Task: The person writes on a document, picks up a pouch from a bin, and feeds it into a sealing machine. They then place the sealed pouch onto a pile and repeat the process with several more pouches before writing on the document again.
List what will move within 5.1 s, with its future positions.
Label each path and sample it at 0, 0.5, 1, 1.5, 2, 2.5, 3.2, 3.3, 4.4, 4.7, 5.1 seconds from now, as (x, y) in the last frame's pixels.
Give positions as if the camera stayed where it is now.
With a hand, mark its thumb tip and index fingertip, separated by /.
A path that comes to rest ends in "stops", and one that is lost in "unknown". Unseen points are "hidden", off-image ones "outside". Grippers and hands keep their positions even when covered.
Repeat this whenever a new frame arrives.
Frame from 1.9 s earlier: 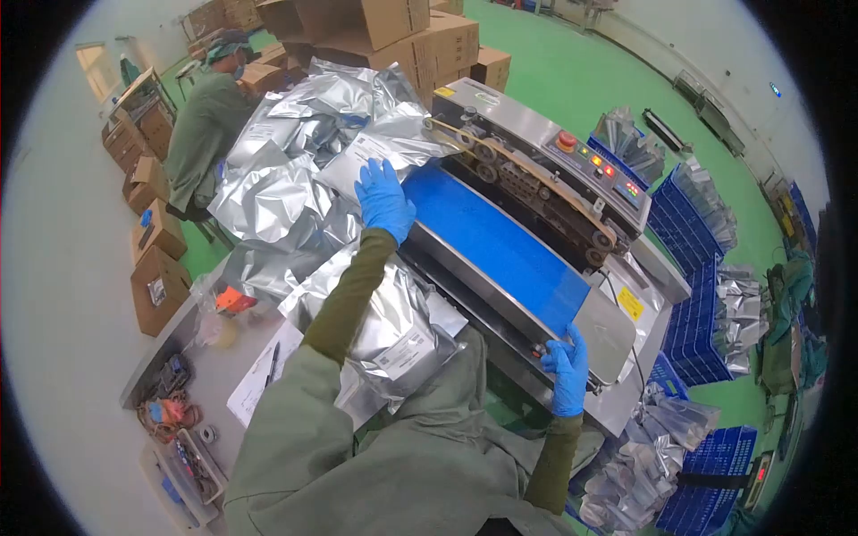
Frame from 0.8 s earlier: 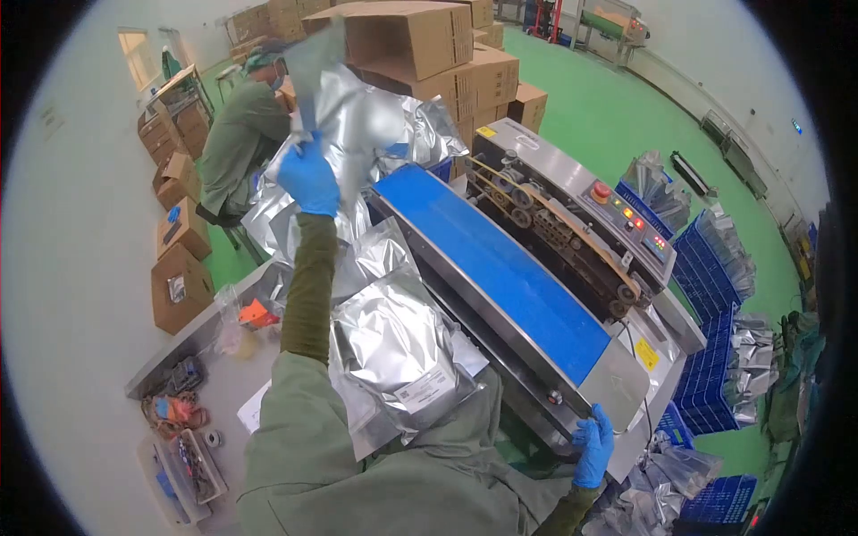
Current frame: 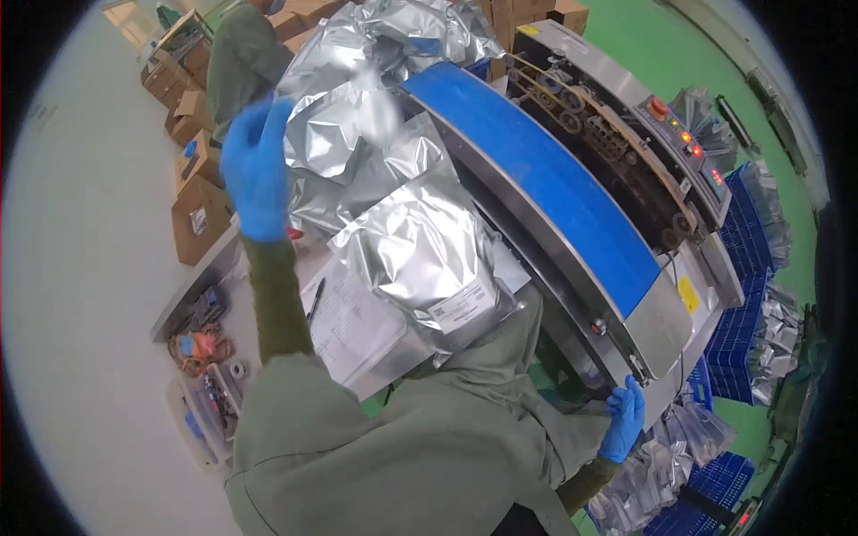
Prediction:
silver foil pouch: (422, 255) (454, 265) (660, 296) (510, 29) (310, 20) (334, 21) (334, 21) (334, 21) hidden hidden hidden
silver foil pouch: (398, 161) (398, 161) (398, 161) (398, 161) (398, 161) (398, 161) (638, 235) (646, 266) outside (358, 1) (352, 25)
left hand: (295, 111)/(283, 110) (434, 281)/(425, 271) (640, 294)/(642, 212) (521, 120)/(496, 90) (403, 24)/(368, 29) (394, 223)/(371, 224) (630, 219)/(633, 203) (619, 228)/(621, 212) outside outside/(370, 5) (318, 3)/(319, 7)
right hand: (627, 393)/(628, 379) (593, 379)/(596, 361) (575, 379)/(590, 337) (657, 355)/(645, 316) (609, 359)/(602, 342) (591, 370)/(584, 354) (555, 331)/(543, 308) (567, 353)/(563, 329) (575, 372)/(576, 347) (584, 347)/(575, 345) (586, 374)/(585, 389)

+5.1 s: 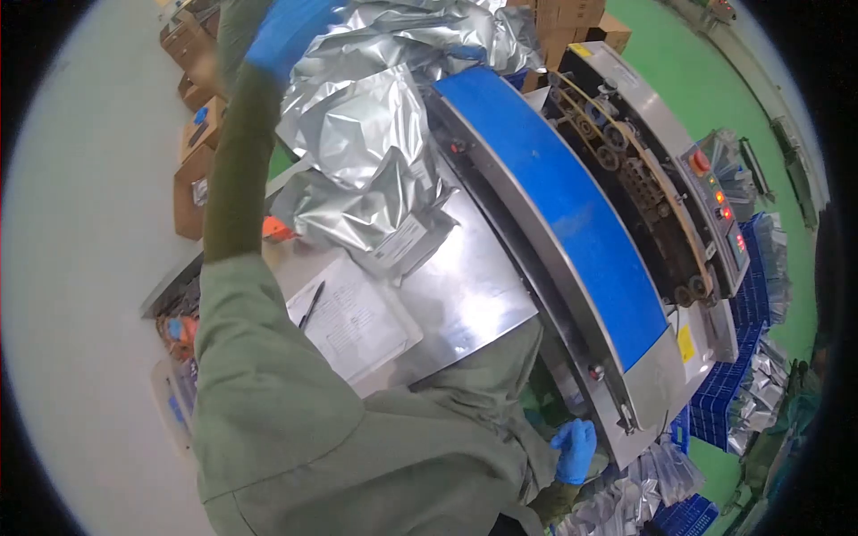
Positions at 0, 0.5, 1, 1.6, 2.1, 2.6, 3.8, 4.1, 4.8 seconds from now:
silver foil pouch: (369, 217) (370, 211) outside outside outside stops
silver foil pouch: hidden hidden hidden hidden hidden hidden (687, 473) (755, 440) (741, 409)
left hand: outside (395, 249)/(369, 225) outside outside (349, 86)/(317, 85) (413, 185)/(402, 153) (633, 410)/(646, 395) (731, 426)/(762, 382) (763, 360)/(763, 354)
right hand: (578, 421)/(574, 434) (579, 427)/(575, 440) (568, 421)/(563, 433) (563, 396)/(557, 408) (572, 410)/(565, 419) (577, 430)/(575, 424) (721, 475)/(717, 477) unknown

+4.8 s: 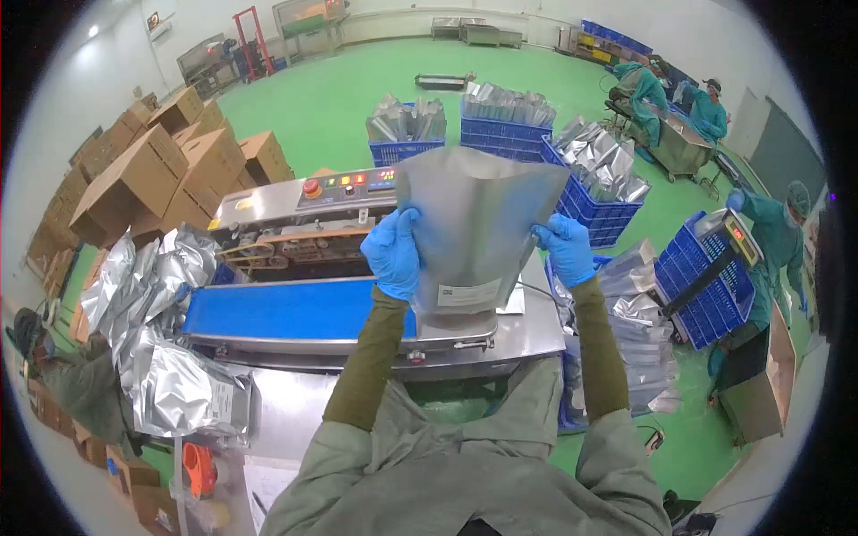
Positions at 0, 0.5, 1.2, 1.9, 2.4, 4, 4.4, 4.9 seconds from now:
silver foil pouch: (472, 234) (468, 260) (446, 302) (313, 316) (231, 316) (106, 277) (112, 289) (137, 311)
left hand: (410, 212)/(412, 209) (412, 239)/(422, 254) (392, 262)/(396, 267) (285, 365)/(286, 363) (222, 344)/(220, 338) (112, 289)/(102, 292) (107, 309)/(109, 330) (395, 309)/(381, 285)
right hand: (535, 229)/(537, 231) (524, 237)/(515, 246) (486, 261)/(486, 281) (472, 334)/(459, 343) (475, 343)/(463, 349) (450, 370)/(445, 375) (445, 359)/(442, 366) (422, 310)/(415, 302)

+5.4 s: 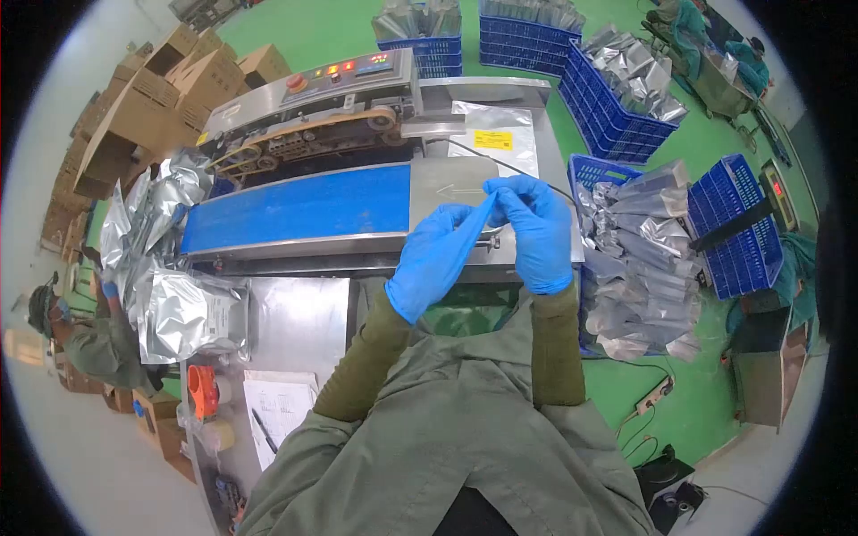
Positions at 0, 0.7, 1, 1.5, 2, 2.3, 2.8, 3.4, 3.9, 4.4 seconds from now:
left hand: (481, 214)/(474, 212) (428, 88)/(444, 93) (440, 94)/(434, 82) (504, 142)/(470, 123) (502, 157)/(474, 149) (495, 147)/(472, 146) (500, 198)/(499, 190) (477, 175)/(466, 178) (448, 101)/(459, 125) (441, 102)/(458, 117)
right hand: (513, 187)/(502, 184) (426, 215)/(440, 237) (429, 216)/(441, 232) (457, 214)/(466, 204) (453, 216)/(467, 206) (451, 226)/(462, 215) (438, 211)/(440, 200) (411, 244)/(410, 232) (445, 243)/(446, 231) (484, 229)/(491, 223)

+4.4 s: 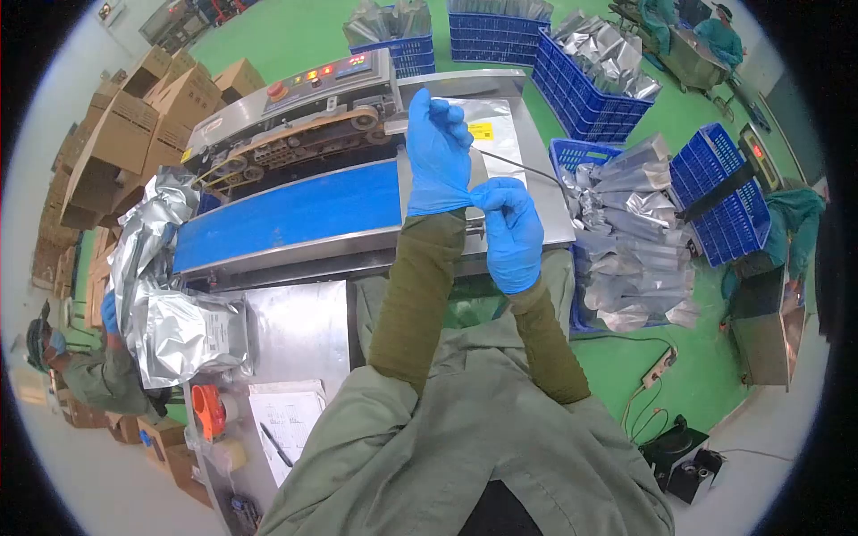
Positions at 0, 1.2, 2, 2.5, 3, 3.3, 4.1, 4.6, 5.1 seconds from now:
left hand: (425, 91)/(442, 104) (417, 220)/(420, 182) (508, 227)/(515, 241) (521, 285)/(535, 290) (549, 251)/(546, 251) (577, 238)/(579, 216) (587, 279)/(595, 247) (536, 236)/(494, 184) (572, 203)/(557, 201)
right hand: (478, 207)/(485, 200) (648, 261)/(651, 262) (723, 253)/(641, 162) (631, 246)/(505, 206) (712, 201)/(657, 117) (673, 172)/(633, 115) (592, 127)/(570, 114) (619, 115)/(604, 99) (525, 169)/(535, 162)

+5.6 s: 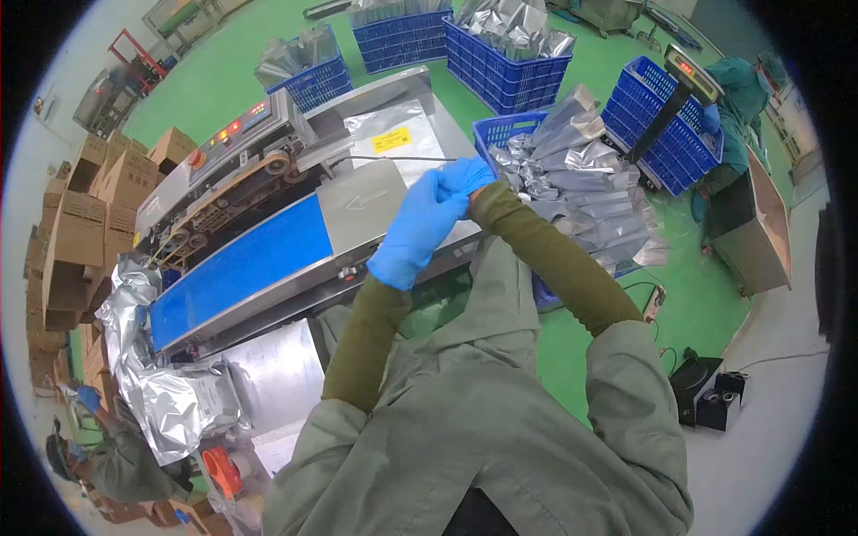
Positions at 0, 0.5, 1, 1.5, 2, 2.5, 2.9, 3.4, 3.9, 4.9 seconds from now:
silver foil pouch: hidden hidden hidden hidden (569, 231) (538, 181) (443, 58) (355, 126) (361, 125) (347, 153)
left hand: (469, 189)/(466, 186) (508, 200)/(504, 197) (504, 220)/(495, 211) (533, 270)/(536, 245) (376, 251)/(395, 260) (378, 265)/(387, 281) (402, 136)/(387, 105) (292, 153)/(291, 143) (263, 197)/(222, 149) (277, 159)/(299, 165)
right hand: (437, 197)/(445, 199) (458, 194)/(469, 193) (490, 115)/(501, 116) (550, 165)/(590, 129) (584, 219)/(583, 217) (565, 164)/(570, 169) outside (413, 128)/(414, 123) (409, 119)/(411, 121) (399, 111)/(394, 118)

